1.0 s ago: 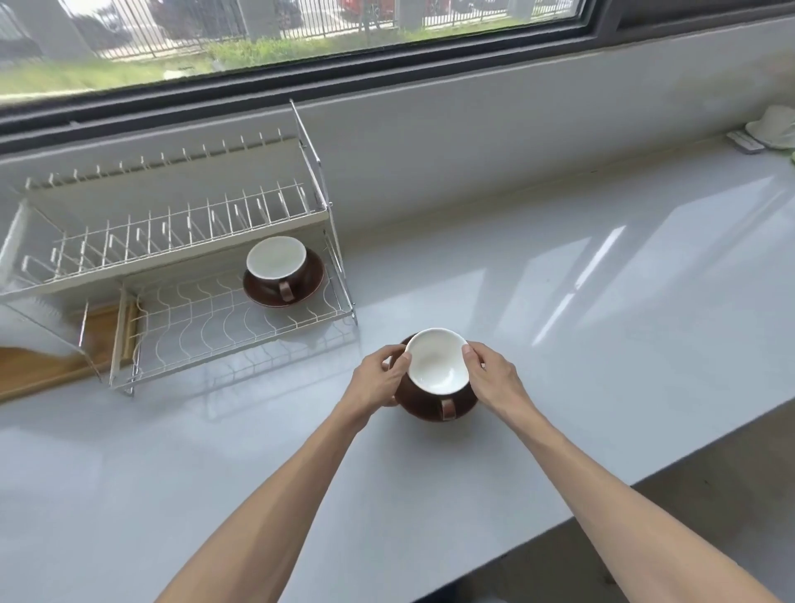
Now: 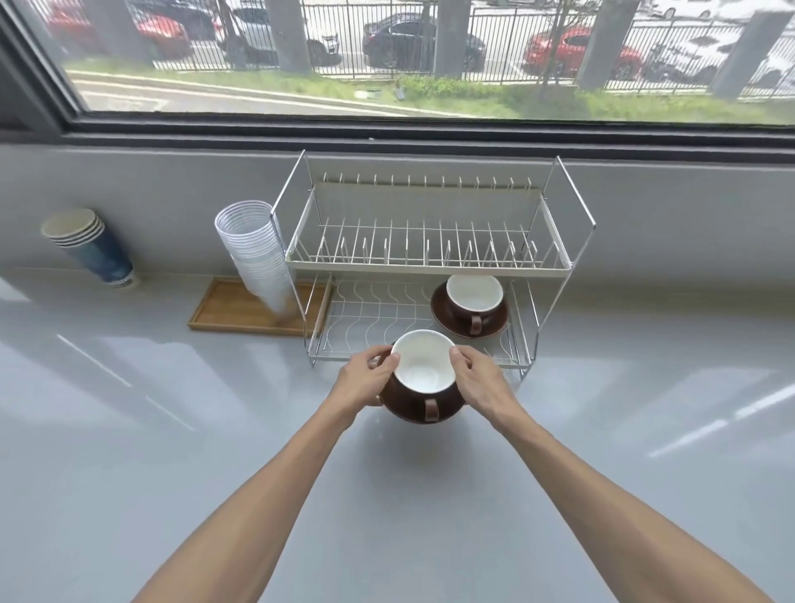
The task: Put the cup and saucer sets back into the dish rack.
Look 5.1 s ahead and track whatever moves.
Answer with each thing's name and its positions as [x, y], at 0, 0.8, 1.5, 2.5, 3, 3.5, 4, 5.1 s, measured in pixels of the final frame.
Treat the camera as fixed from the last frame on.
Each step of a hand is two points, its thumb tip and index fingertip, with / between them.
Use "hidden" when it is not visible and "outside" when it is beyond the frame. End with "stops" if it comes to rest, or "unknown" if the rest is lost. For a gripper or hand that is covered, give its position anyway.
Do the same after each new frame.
brown cup and saucer set: [424, 374] [381, 308] [374, 298] stops
left hand: [396, 352]/[396, 346] [356, 292]/[353, 295] [353, 274]/[350, 289] [429, 287]/[420, 282] [457, 286]/[440, 290] [454, 304]/[444, 303] [444, 306]/[435, 305] [351, 292]/[352, 300]
right hand: [454, 346]/[444, 359] [406, 291]/[403, 304] [395, 280]/[393, 288] [487, 302]/[492, 293] [498, 289]/[499, 296] [499, 298]/[494, 300] [492, 297]/[492, 298] [398, 288]/[409, 290]

